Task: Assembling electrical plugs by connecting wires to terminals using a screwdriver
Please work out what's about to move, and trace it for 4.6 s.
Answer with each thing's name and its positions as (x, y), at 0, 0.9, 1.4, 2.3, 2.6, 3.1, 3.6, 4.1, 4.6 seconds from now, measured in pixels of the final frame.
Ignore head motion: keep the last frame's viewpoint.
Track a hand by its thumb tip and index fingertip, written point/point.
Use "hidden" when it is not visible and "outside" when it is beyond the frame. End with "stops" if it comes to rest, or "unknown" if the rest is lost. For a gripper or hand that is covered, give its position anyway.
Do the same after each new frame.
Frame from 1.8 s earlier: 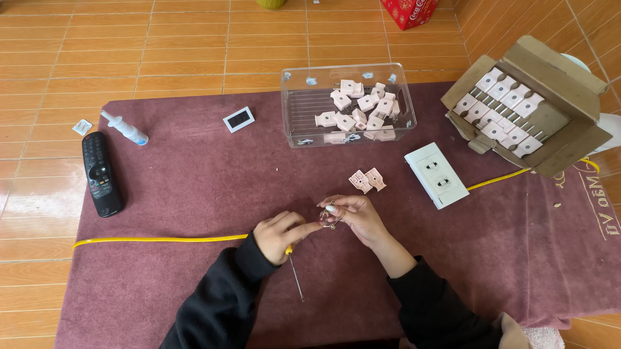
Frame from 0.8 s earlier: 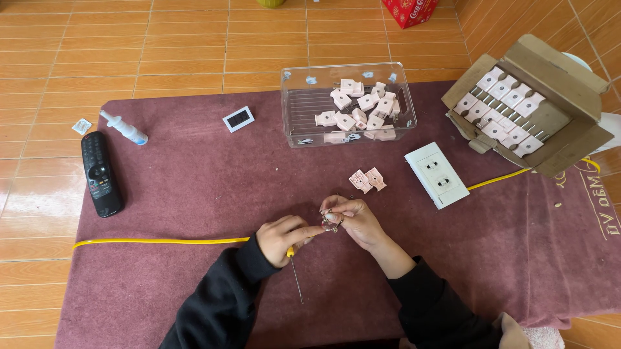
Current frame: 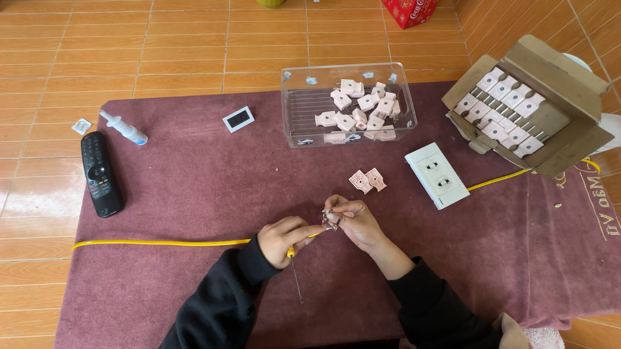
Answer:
yellow-handled screwdriver: (293, 266) (294, 270) (271, 202) (284, 220) (287, 214) (288, 212) (289, 212) (271, 196) (258, 176)
metal plug prongs: (330, 220) (331, 226) (337, 201) (328, 209) (331, 205) (332, 205) (330, 205) (331, 202) (328, 193)
left hand: (308, 236)/(322, 229) (308, 239)/(324, 235) (277, 217)/(274, 200) (273, 211)/(278, 225) (277, 211)/(284, 196) (282, 216)/(286, 197) (280, 217)/(291, 214) (267, 203)/(264, 185) (296, 225)/(295, 220)
right hand: (327, 216)/(327, 208) (328, 215)/(325, 211) (339, 197)/(337, 192) (328, 206)/(329, 199) (332, 202)/(333, 196) (334, 201)/(334, 195) (333, 202)/(332, 196) (335, 198)/(334, 193) (347, 187)/(351, 172)

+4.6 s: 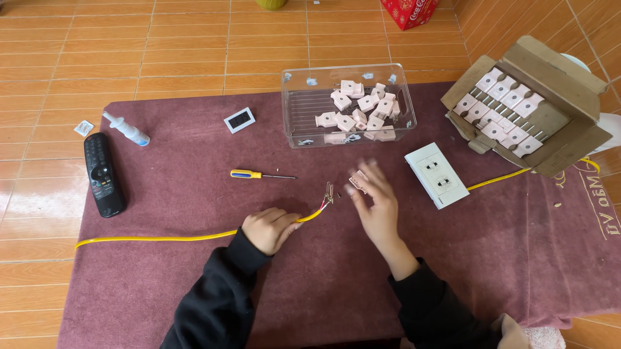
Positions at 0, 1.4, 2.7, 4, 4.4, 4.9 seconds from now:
yellow electrical cable: (204, 238) (205, 248) (205, 257) (207, 263) stops
metal plug prongs: (329, 192) (314, 174) (311, 174) (325, 190) (322, 192) (321, 193)
pink plug casing half: (359, 180) (335, 183) (340, 189) (325, 197) (320, 202) (319, 202)
left hand: (297, 223)/(296, 219) (299, 222)/(308, 213) (297, 219)/(306, 209) (302, 228)/(310, 221) stops
right hand: (347, 186)/(352, 171) (326, 187)/(328, 172) (334, 189)/(337, 179) (323, 196)/(322, 184) (321, 197)/(319, 186) (320, 195)/(318, 186)

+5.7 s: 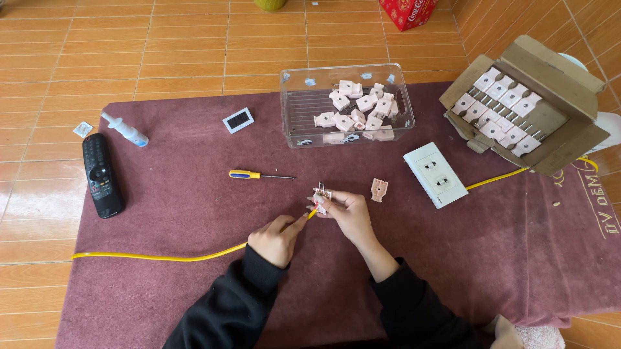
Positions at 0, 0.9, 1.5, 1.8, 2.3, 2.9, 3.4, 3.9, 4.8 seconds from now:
metal plug prongs: (321, 191) (321, 193) (319, 195) (316, 197) (304, 208) (303, 211) (302, 212) (302, 217) (309, 211)
pink plug casing half: (321, 202) (321, 201) (317, 203) (316, 205) (304, 218) (304, 224) (303, 225) (302, 229) (307, 218)
left hand: (295, 227)/(304, 219) (299, 231)/(309, 221) (301, 234)/(310, 225) (305, 223)/(303, 219) (296, 212)/(297, 204) (296, 212)/(294, 209) (295, 212)/(293, 210) (297, 217)/(295, 212) (305, 231)/(303, 237)
right hand: (319, 198)/(321, 189) (319, 195)/(318, 190) (317, 198)/(315, 189) (314, 202)/(311, 193) (302, 214)/(296, 210) (302, 215)/(295, 218) (302, 217)/(296, 221) (301, 228)/(297, 224) (309, 218)/(306, 208)

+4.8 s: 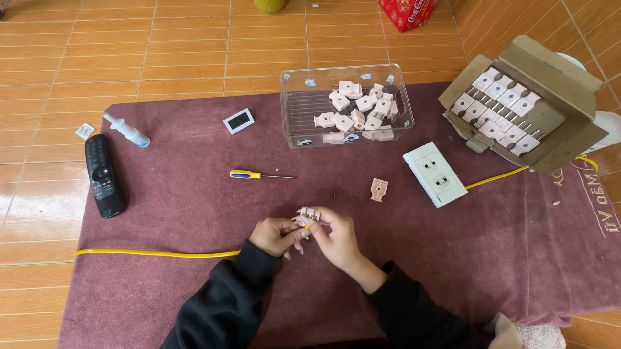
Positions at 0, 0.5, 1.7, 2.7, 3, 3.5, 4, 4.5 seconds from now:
yellow electrical cable: (204, 255) (222, 247) (206, 260) (206, 261) (205, 255) (203, 259) stops
metal plug prongs: (309, 212) (367, 172) (321, 197) (317, 198) (322, 195) (316, 198) (310, 201) (308, 200)
pink plug casing half: (307, 219) (365, 180) (319, 207) (316, 208) (320, 204) (310, 219) stops
pink plug casing half: (378, 189) hidden (300, 206) (301, 217) (292, 206) (307, 216) stops
left hand: (305, 232)/(302, 238) (291, 225)/(290, 213) (302, 219)/(296, 212) (305, 224)/(305, 204) (300, 218)/(292, 196) (308, 229)/(310, 212) stops
right hand: (308, 219)/(305, 209) (361, 177)/(366, 179) (316, 205)/(315, 202) (313, 206)/(308, 203) (316, 201)/(312, 197) (307, 217)/(303, 209) (307, 215)/(301, 211) (310, 219)/(302, 215)

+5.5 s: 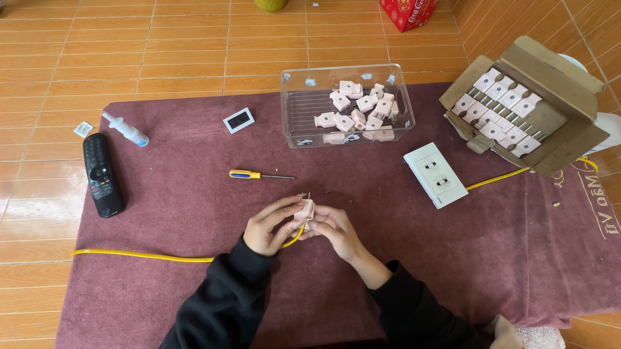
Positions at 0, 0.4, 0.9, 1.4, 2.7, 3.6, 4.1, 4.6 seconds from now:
yellow-handled screwdriver: (260, 175) (260, 175) (259, 175) (260, 189) (288, 202) (268, 191) (274, 195) (279, 198)
yellow electrical cable: (203, 260) (203, 259) (187, 253) (191, 247) (183, 252) (203, 234) stops
metal plug prongs: (306, 197) (308, 200) (306, 201) (323, 198) (267, 265) (327, 175) (325, 174) (321, 175)
pink plug casing half: (306, 214) (308, 217) (307, 215) (322, 211) (279, 264) (326, 188) stops
pink plug casing half: (305, 209) (307, 214) (307, 213) (322, 210) (277, 264) (326, 187) stops
left hand: (298, 223)/(303, 207) (310, 229)/(309, 206) (254, 193)/(252, 170) (253, 199)/(262, 184) (284, 208)/(284, 198) (247, 195)/(255, 186) (253, 196)/(261, 189) (262, 198)/(269, 192)
right hand: (309, 222)/(298, 209) (302, 226)/(300, 208) (302, 220)/(302, 209) (312, 212)/(329, 213) (286, 270)/(277, 254) (321, 193)/(321, 190) stops

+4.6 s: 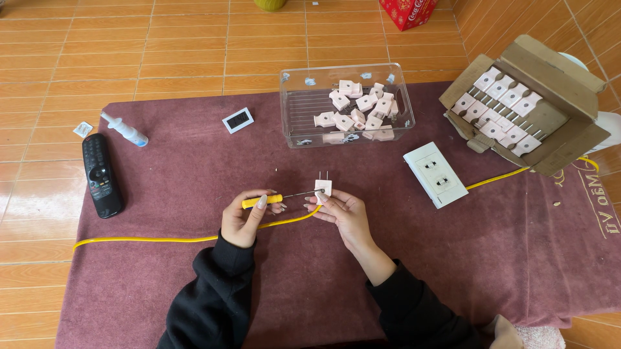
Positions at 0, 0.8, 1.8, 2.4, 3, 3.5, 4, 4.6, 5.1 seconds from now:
yellow-handled screwdriver: (280, 198) (295, 203) (278, 194) (270, 190) (272, 192) (274, 191) (286, 200) (293, 218) (293, 215)
yellow electrical cable: (205, 238) (196, 259) (204, 245) (206, 235) (211, 238) (211, 231) (210, 239) stops
metal plug prongs: (323, 175) (288, 216) (321, 176) (335, 170) (346, 166) (351, 162) (335, 166) (329, 170) (322, 176)
pink plug casing half: (323, 190) (296, 229) (321, 191) (333, 186) (351, 181) (349, 177) (336, 180) (332, 183) (328, 188)
pink plug casing half: (323, 189) (295, 228) (321, 190) (333, 185) (350, 180) (349, 176) (336, 179) (332, 182) (326, 188)
left hand: (264, 198)/(271, 192) (289, 205)/(294, 198) (265, 192)/(272, 189) (251, 187)/(260, 184) (253, 187)/(263, 187) (258, 191)/(265, 185) (285, 212)/(283, 198) (290, 224)/(294, 214) (288, 221)/(290, 213)
right hand: (321, 196)/(319, 191) (296, 239)/(296, 229) (321, 193)/(316, 190) (333, 187)/(327, 184) (352, 180)/(343, 181) (344, 181)/(348, 178) (333, 188)/(336, 182) (329, 193)/(332, 185) (326, 198)/(330, 188)

